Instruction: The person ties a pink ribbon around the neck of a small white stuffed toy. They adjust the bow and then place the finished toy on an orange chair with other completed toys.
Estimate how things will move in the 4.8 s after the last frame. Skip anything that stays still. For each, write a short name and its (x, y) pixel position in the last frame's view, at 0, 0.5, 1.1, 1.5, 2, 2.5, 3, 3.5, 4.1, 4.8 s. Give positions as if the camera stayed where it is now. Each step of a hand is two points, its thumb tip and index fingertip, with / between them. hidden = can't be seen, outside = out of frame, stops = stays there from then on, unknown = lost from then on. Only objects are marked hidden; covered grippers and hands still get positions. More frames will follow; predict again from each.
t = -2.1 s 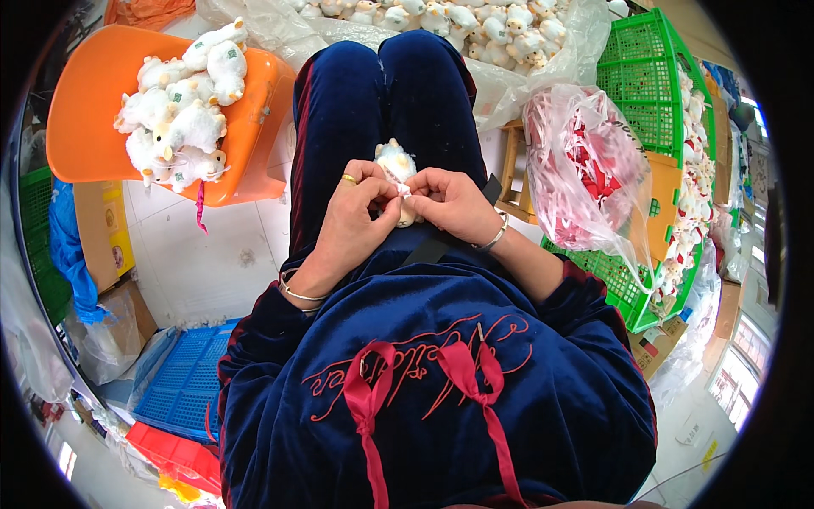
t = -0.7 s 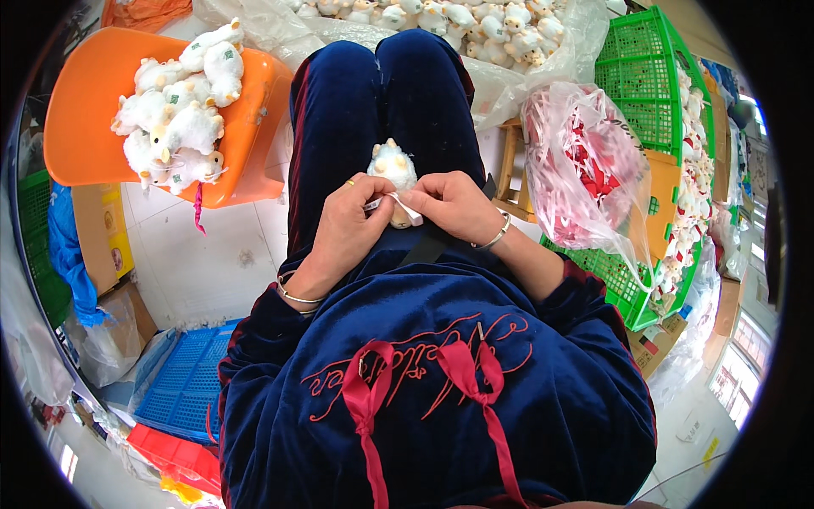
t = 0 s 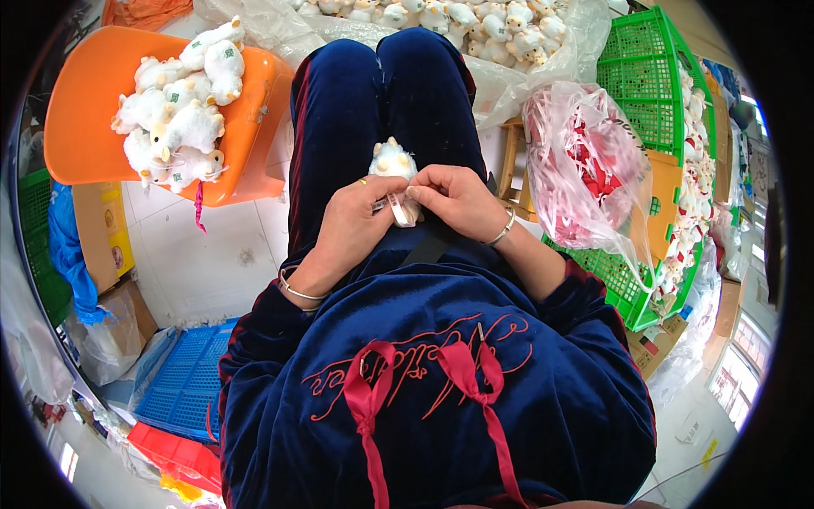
pink ribbon: (397, 201) (394, 202) (416, 202) (408, 200) (410, 200) (411, 199) (414, 211) (409, 189) stops
right hand: (412, 192)/(408, 197) (411, 205)/(416, 199) (450, 177)/(447, 188) (413, 215)/(423, 208) (422, 217)/(432, 213) (421, 220)/(419, 217) (420, 209)/(406, 204) (415, 192)/(411, 190) (423, 208)/(417, 190) (420, 213)/(420, 207)

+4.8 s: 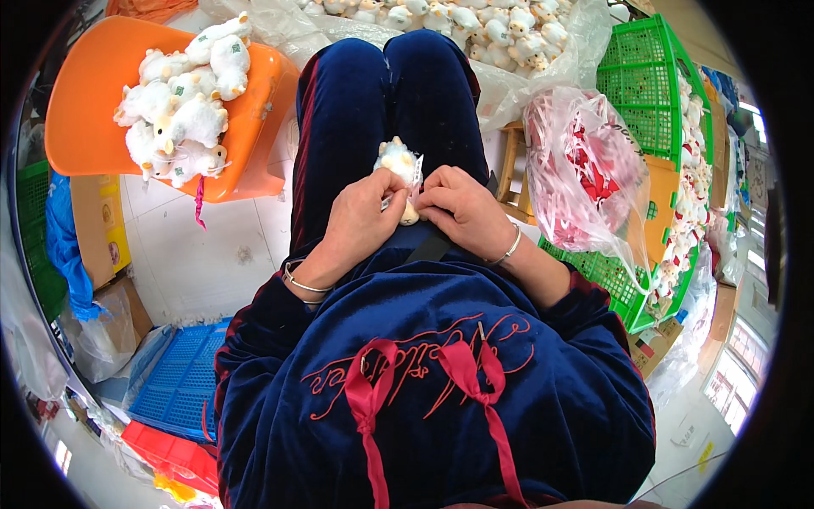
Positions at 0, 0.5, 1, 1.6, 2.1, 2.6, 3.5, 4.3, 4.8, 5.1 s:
left hand: (403, 193)/(396, 189) (404, 197)/(404, 188) (404, 199)/(400, 194) (404, 199)/(399, 190) (406, 199)/(401, 192) (402, 200)/(398, 194) (401, 198)/(400, 194) (401, 194)/(395, 198) (387, 199)/(381, 193) (394, 208)/(391, 204)
right hand: (423, 213)/(423, 207) (415, 194)/(408, 187) (412, 188)/(408, 190) (413, 202)/(409, 200) (427, 186)/(430, 168) (415, 204)/(418, 198) (410, 199)/(413, 201) (408, 199)/(412, 200) (403, 198)/(404, 209) (401, 199)/(404, 211)

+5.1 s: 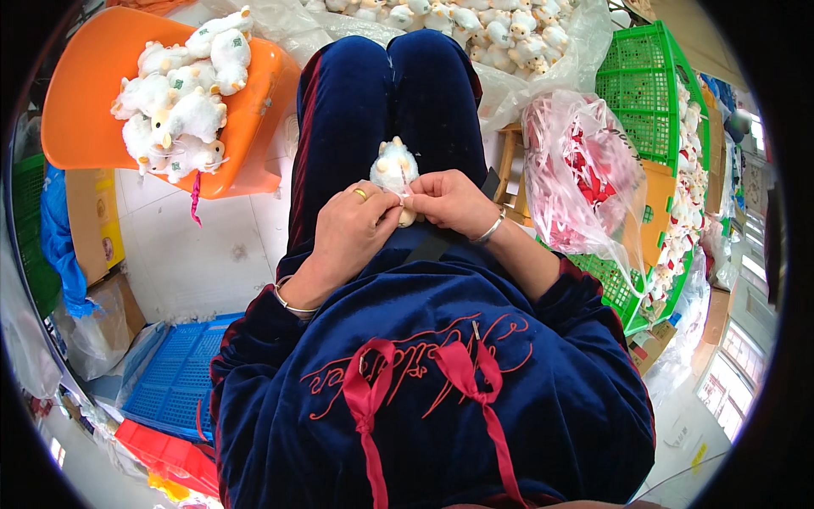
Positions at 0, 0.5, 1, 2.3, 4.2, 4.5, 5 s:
left hand: (394, 207)/(391, 203) (396, 209)/(388, 208) (396, 210)/(387, 209) (383, 191)/(376, 185) (392, 212)/(386, 205) stops
right hand: (402, 198)/(403, 210) (403, 205)/(401, 209) (410, 203)/(412, 204) (418, 193)/(421, 184) (412, 202)/(419, 194) (410, 203)/(420, 201) (422, 202)/(429, 201)

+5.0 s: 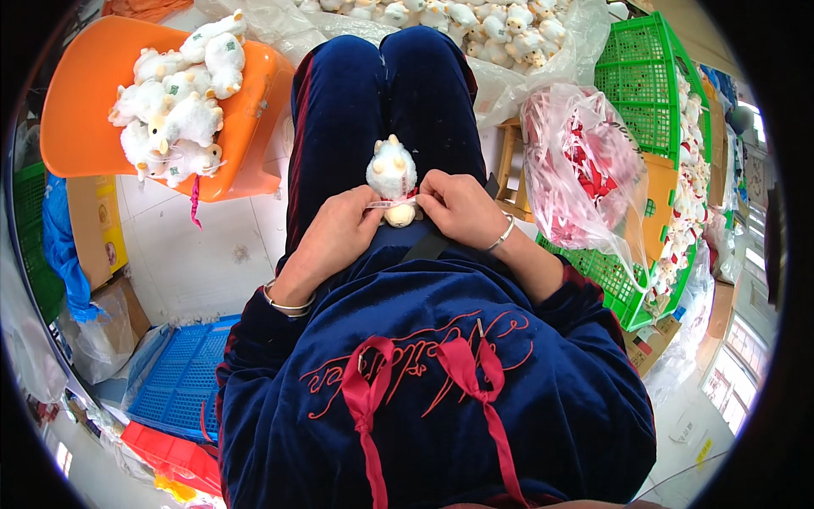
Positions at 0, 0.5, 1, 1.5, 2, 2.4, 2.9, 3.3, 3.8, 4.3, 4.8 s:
small white stuffed toy: (393, 178) (395, 175) (388, 176) (392, 120) (388, 94) (394, 97) (398, 102) (400, 104) (402, 103) (399, 98) (400, 97)
pink ribbon: (396, 202) (398, 196) (387, 195) (400, 134) (394, 87) (399, 98) (399, 104) (404, 106) (402, 103) stops
left hand: (383, 209)/(376, 205) (394, 222)/(377, 184) (367, 163)/(377, 141) (363, 160)/(354, 137) (393, 111)/(365, 92) (402, 111)/(369, 85) (410, 111)/(381, 86) (410, 116)/(386, 87) (411, 117)/(387, 88) (403, 121)/(387, 107) (400, 116)/(391, 112)
right hand: (418, 200)/(426, 199) (425, 171)/(409, 140) (402, 185)/(397, 153) (378, 158)/(411, 130) (397, 132)/(407, 101) (418, 115)/(424, 129) (426, 108)/(434, 112) (425, 102)/(422, 112) (431, 107)/(433, 86) (419, 102)/(422, 96) (421, 94)/(419, 88)

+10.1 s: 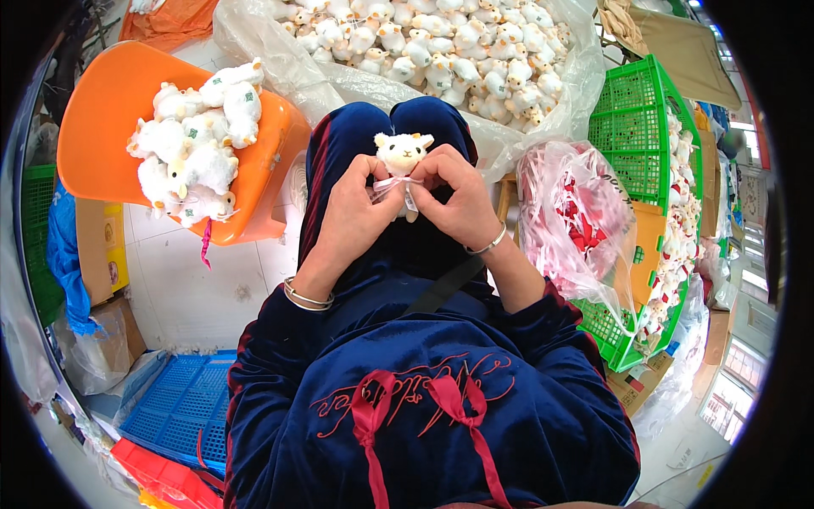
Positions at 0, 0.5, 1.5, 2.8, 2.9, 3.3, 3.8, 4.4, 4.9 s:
pink ribbon: (399, 181) (398, 185) (405, 182) (411, 173) (412, 173) (417, 175) (413, 183) (408, 173) (413, 175)
left hand: (403, 187)/(383, 183) (404, 188)/(385, 181) (406, 187)/(388, 178) (401, 175)/(393, 175) (401, 173)/(393, 175) (412, 171)/(389, 177) (411, 178)/(386, 180) (396, 181)/(391, 179) (387, 182)/(381, 185)
right hand: (411, 190)/(418, 181) (413, 191)/(417, 185) (425, 181)/(431, 172) (427, 158)/(423, 177) (430, 155)/(426, 174) (426, 190)/(429, 202) (404, 213)/(415, 221) (420, 176)/(421, 172) (425, 180)/(425, 175)

